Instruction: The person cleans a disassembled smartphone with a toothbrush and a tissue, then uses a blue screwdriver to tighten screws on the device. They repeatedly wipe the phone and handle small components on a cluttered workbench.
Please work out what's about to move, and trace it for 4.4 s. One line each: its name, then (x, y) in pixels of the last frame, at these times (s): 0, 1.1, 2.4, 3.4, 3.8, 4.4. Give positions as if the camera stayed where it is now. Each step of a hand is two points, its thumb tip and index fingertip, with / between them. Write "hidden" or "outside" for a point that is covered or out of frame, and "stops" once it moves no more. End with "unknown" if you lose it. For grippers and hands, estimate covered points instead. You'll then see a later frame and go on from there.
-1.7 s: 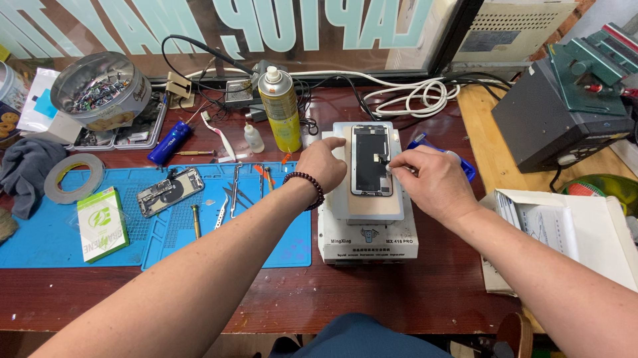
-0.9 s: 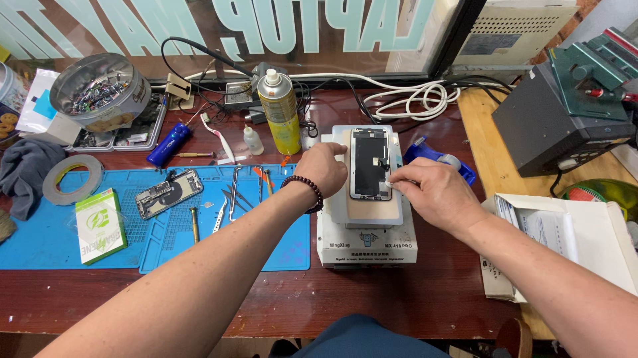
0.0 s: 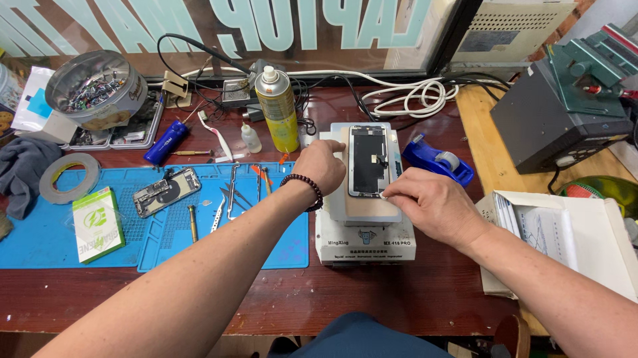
white tissue: (383, 195) hidden (350, 134) hidden hidden (343, 150)
left hand: (333, 163)/(342, 147) (345, 191)/(335, 172) (344, 138)/(351, 135) (342, 179)/(347, 176) (339, 161)/(344, 160) (337, 147)/(341, 148)
right hand: (394, 197)/(388, 194) (356, 192)/(354, 189) (356, 135)/(356, 133) (386, 186)/(390, 167) (384, 187)/(389, 167) (383, 188)/(395, 170)

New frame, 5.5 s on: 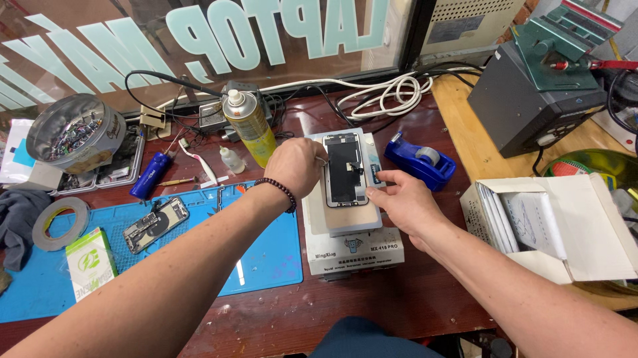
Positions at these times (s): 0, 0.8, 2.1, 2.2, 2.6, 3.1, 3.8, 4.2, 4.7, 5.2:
white tissue: (324, 162) (322, 159) (324, 164) (324, 173) (324, 169) (326, 184) (330, 192) (338, 200) (342, 202) (362, 185)
left hand: (317, 159)/(325, 159) (316, 156)/(323, 157) (315, 162)/(325, 163) (316, 167)/(325, 171) (316, 162)/(326, 164) (319, 179)/(327, 180) (324, 189)/(330, 189) (330, 199)/(338, 201) (336, 203)/(342, 202) (357, 175)/(350, 175)
right hand: (368, 191)/(376, 176) (369, 191)/(377, 178) (368, 190)/(375, 178) (368, 191)/(375, 178) (368, 190)/(375, 178) (370, 190)/(377, 179) (372, 189)/(378, 180) (376, 187)/(381, 182) (377, 187)/(380, 184) (375, 176)/(367, 175)

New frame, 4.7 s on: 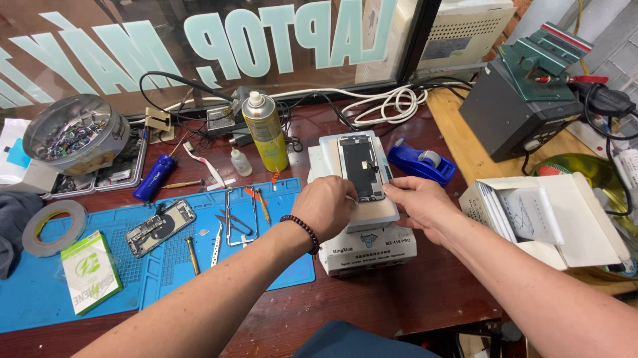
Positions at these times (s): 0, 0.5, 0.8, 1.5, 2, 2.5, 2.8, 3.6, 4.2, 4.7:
white tissue: (354, 201) (384, 183) (379, 173) (331, 144) (336, 147) (333, 151) (332, 150) (294, 231) (284, 232) (284, 232)
left hand: (348, 202)/(353, 201) (369, 175)/(362, 175) (364, 167)/(363, 167) (324, 145)/(323, 144) (321, 138)/(322, 143) (324, 146)/(316, 144) (323, 142)/(318, 142) (282, 228)/(278, 223) (248, 243)/(247, 241) (186, 200)/(185, 197)
right hand: (384, 187)/(385, 186) (388, 174)/(378, 175) (382, 173)/(371, 165) (382, 184)/(374, 182) (377, 186)/(372, 186) (377, 186)/(371, 186) (377, 186)/(371, 187) (412, 158)/(408, 152) (365, 136)/(358, 128) (272, 186)/(269, 184)

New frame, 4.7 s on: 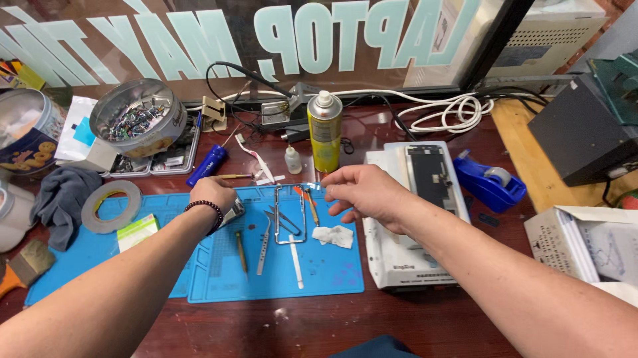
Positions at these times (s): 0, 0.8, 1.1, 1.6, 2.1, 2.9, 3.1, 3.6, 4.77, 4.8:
blue electric screwdriver: (207, 164) (212, 173) (227, 219) (385, 210) (419, 235) (421, 231) stops
left hand: (230, 191)/(229, 187) (216, 200)/(202, 195) (236, 237)/(233, 233) (366, 219)/(363, 216) (395, 169)/(395, 173) (407, 170)/(403, 180) stops
right hand: (329, 189)/(324, 186) (315, 182)/(314, 186) (304, 202)/(301, 207) (368, 183)/(362, 188) (401, 187)/(390, 208) (407, 193)/(407, 183) (407, 193)/(406, 183) (408, 194)/(405, 184) (407, 188)/(402, 181) (407, 188)/(402, 181)

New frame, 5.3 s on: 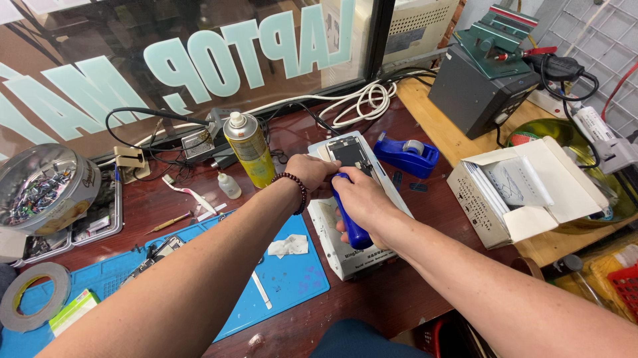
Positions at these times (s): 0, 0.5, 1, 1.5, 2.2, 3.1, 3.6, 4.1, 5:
blue electric screwdriver: (350, 211) (348, 210) (347, 209) (347, 209) (345, 210) (261, 236) (243, 236) (247, 243) (287, 244)
left hand: (340, 162)/(339, 170) (340, 161)/(338, 168) (340, 160)/(338, 168) (341, 159)/(337, 168) (339, 156)/(337, 165) (229, 167)/(234, 162) (224, 178)/(226, 176) (189, 189)/(196, 181) (251, 222)/(252, 217)
right hand: (338, 180)/(334, 174) (338, 179)/(335, 171) (337, 178)/(334, 172) (336, 178)/(332, 175) (335, 179)/(333, 172) (256, 220)/(255, 196) (248, 230)/(249, 206) (252, 235)/(253, 214) (278, 238)/(277, 217)

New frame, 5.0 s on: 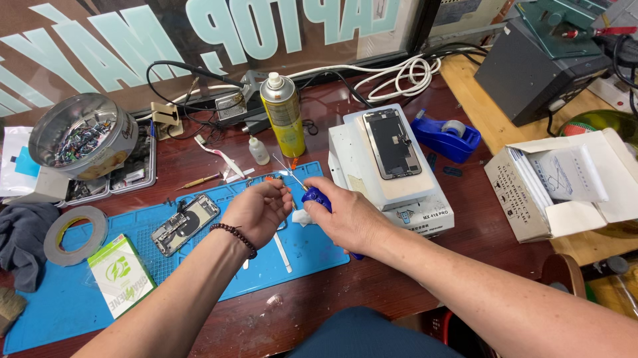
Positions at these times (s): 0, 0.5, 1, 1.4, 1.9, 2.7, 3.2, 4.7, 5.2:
white tissue: (301, 217) (301, 217) (301, 217) (301, 217) (301, 217) (301, 217) (318, 215) (439, 135) (431, 152)
blue electric screwdriver: (322, 207) (334, 207) (313, 201) (254, 191) (168, 179) (156, 183) stops
left hand: (277, 189)/(279, 184) (288, 199)/(291, 191) (274, 196)/(276, 192) (249, 174)/(270, 188) (196, 174)/(180, 168) (254, 189)/(251, 191) (296, 227)/(288, 217) (373, 165)/(377, 163) (364, 178)/(344, 159)
right hand: (307, 205)/(305, 185) (311, 207)/(305, 187) (295, 193)/(294, 168) (256, 204)/(260, 159) (272, 180)/(271, 170) (390, 128)/(380, 122) (437, 138)/(425, 136) (412, 144)/(404, 137) (413, 159)/(409, 149)

